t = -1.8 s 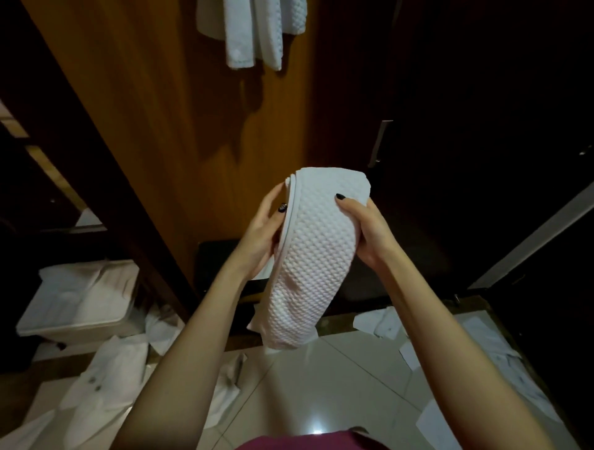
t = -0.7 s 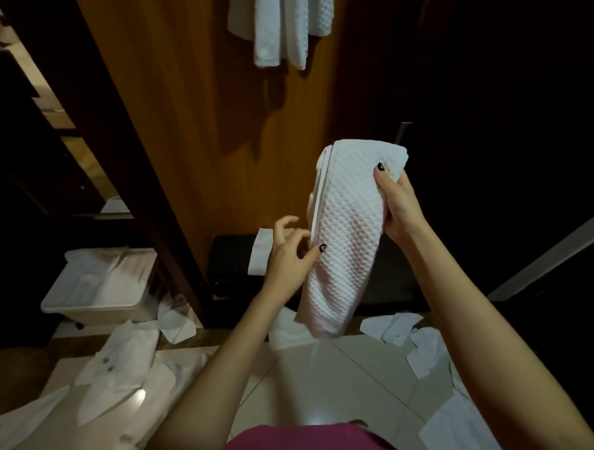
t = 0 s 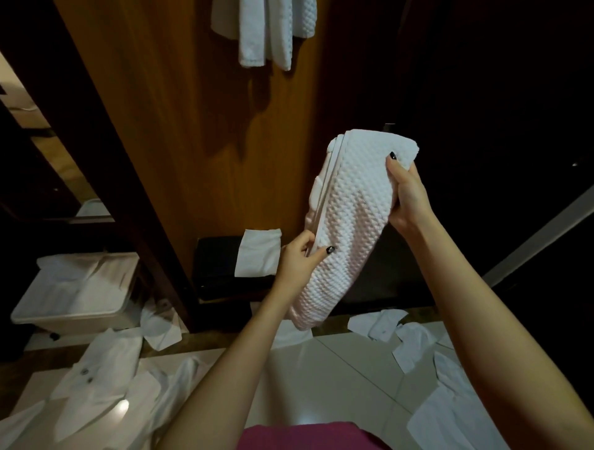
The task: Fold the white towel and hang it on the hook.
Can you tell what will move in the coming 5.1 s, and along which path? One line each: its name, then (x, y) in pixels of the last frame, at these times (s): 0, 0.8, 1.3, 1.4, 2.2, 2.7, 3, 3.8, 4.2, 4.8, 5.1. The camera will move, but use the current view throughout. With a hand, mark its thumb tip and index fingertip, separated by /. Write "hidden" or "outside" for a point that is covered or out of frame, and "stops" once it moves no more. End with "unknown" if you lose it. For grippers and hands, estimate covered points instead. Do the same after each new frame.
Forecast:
white waffle-textured towel: (354, 221) (372, 211) (364, 192) (359, 195) (347, 200) (331, 110) (329, 15) outside outside outside outside
left hand: (329, 248)/(322, 252) (349, 252)/(348, 240) (309, 235)/(311, 212) (325, 216)/(319, 203) (352, 152)/(354, 136) (318, 110)/(319, 104) (308, 28)/(297, 38) outside unknown
right hand: (384, 160)/(382, 150) (414, 128)/(399, 132) (435, 131)/(424, 125) (421, 132)/(411, 125) (407, 132)/(376, 140) (382, 26)/(370, 29) outside outside outside outside outside

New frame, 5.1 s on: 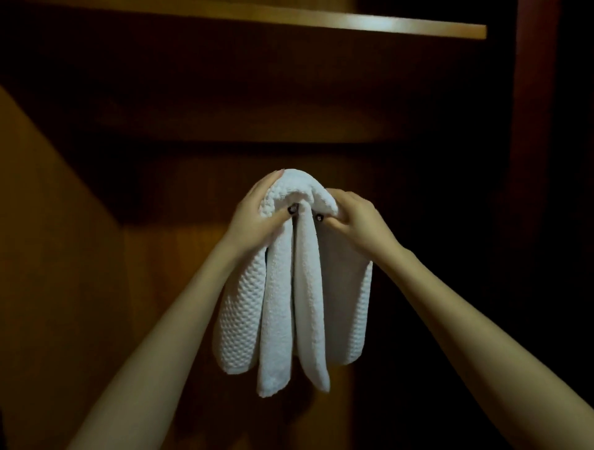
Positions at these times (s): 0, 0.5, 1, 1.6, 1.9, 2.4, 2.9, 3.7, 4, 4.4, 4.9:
white waffle-textured towel: (297, 187) (316, 179) (305, 172) (303, 196) (295, 207) (275, 283) (301, 367) stops
left hand: (293, 204)/(285, 172) (274, 177)/(281, 172) (289, 178)/(294, 170) (274, 302)/(269, 291) (280, 322)/(279, 315) (283, 348)/(278, 347) outside outside outside outside outside
right hand: (322, 216)/(320, 190) (312, 191)/(321, 195) (297, 186)/(284, 165) (318, 299)/(322, 267) (324, 326)/(323, 300) (342, 338)/(341, 309) outside outside outside outside outside

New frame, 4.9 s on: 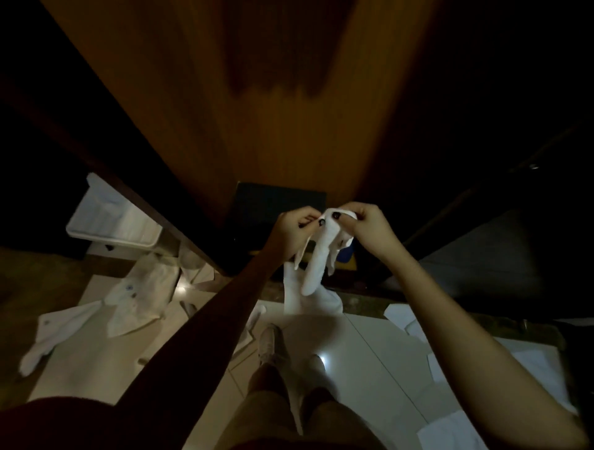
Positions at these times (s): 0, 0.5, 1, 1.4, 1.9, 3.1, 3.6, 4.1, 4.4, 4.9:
small white washcloth: (324, 245) (343, 256) (365, 255) (473, 244) (509, 205) (488, 211) (471, 198) (476, 191) (475, 167) (479, 139)
left hand: (318, 223)/(320, 224) (310, 163)/(311, 167) (321, 140)/(324, 127) (387, 161)/(415, 136) (478, 137)/(454, 135) (437, 102)/(436, 107) (469, 100)/(429, 107) (455, 75)/(449, 34) (427, 54)/(448, 11) outside
right hand: (338, 215)/(331, 219) (404, 211)/(376, 190) (364, 215)/(369, 230) (417, 162)/(430, 168) (518, 134)/(523, 140) (489, 100)/(495, 96) (458, 97)/(448, 85) (453, 63)/(455, 80) (467, 42)/(462, 39) (524, 8)/(547, 6)

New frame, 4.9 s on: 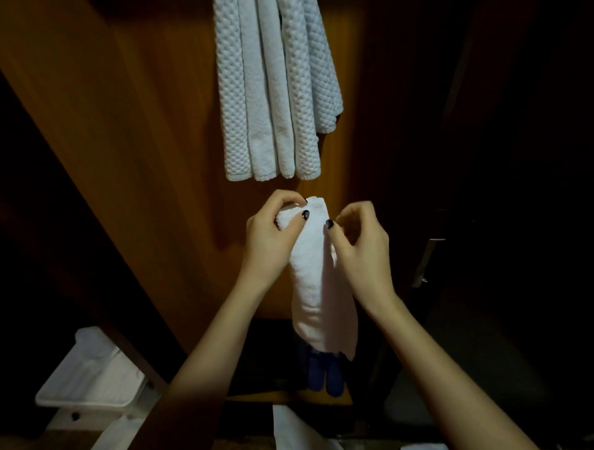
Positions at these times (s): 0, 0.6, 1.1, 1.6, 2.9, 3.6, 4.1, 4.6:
small white washcloth: (320, 278) (306, 227) (305, 234) (313, 245) (297, 249) (303, 219) (282, 55) outside
left hand: (303, 213)/(306, 205) (271, 162)/(265, 153) (236, 187)/(231, 179) (245, 202)/(240, 195) (231, 193)/(226, 184) (220, 186)/(207, 173) (163, 53)/(166, 29) outside
right hand: (330, 221)/(338, 220) (318, 291)/(325, 287) (367, 264)/(373, 277) (382, 273)/(381, 275) (360, 281)/(341, 276) (378, 225)/(377, 232) (398, 40)/(373, 32) outside

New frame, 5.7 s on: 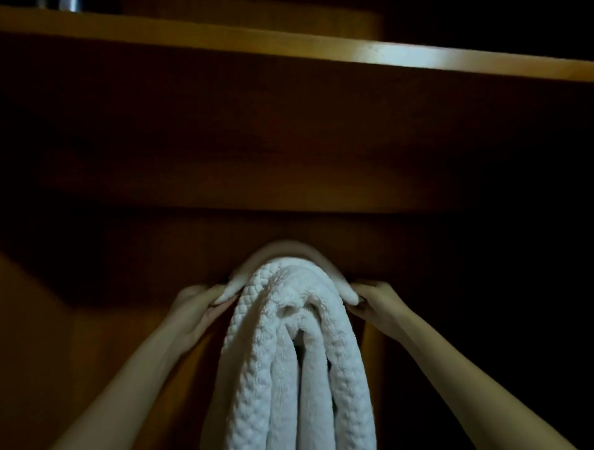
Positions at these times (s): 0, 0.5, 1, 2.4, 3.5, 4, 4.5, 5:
small white washcloth: (288, 249) (295, 258) (308, 274) hidden hidden hidden hidden hidden

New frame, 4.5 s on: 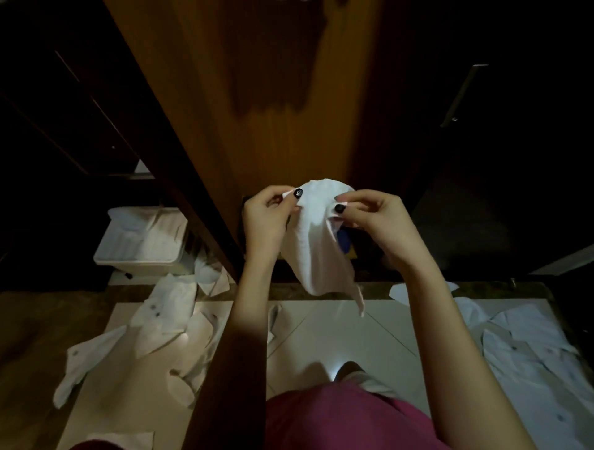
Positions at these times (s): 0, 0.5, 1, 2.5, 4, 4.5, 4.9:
small white washcloth with logo: (319, 237) (325, 240) (364, 199) (436, 164) (424, 164) (430, 153) (436, 94)
left hand: (295, 193)/(298, 190) (318, 177)/(325, 162) (366, 131)/(367, 116) (387, 89)/(398, 72) (404, 126)/(401, 90) (426, 81)/(428, 50) outside
right hand: (341, 212)/(336, 202) (335, 179)/(333, 183) (367, 129)/(363, 129) (475, 102)/(484, 108) (405, 110)/(420, 105) (443, 78)/(438, 82) (473, 61)/(447, 108)

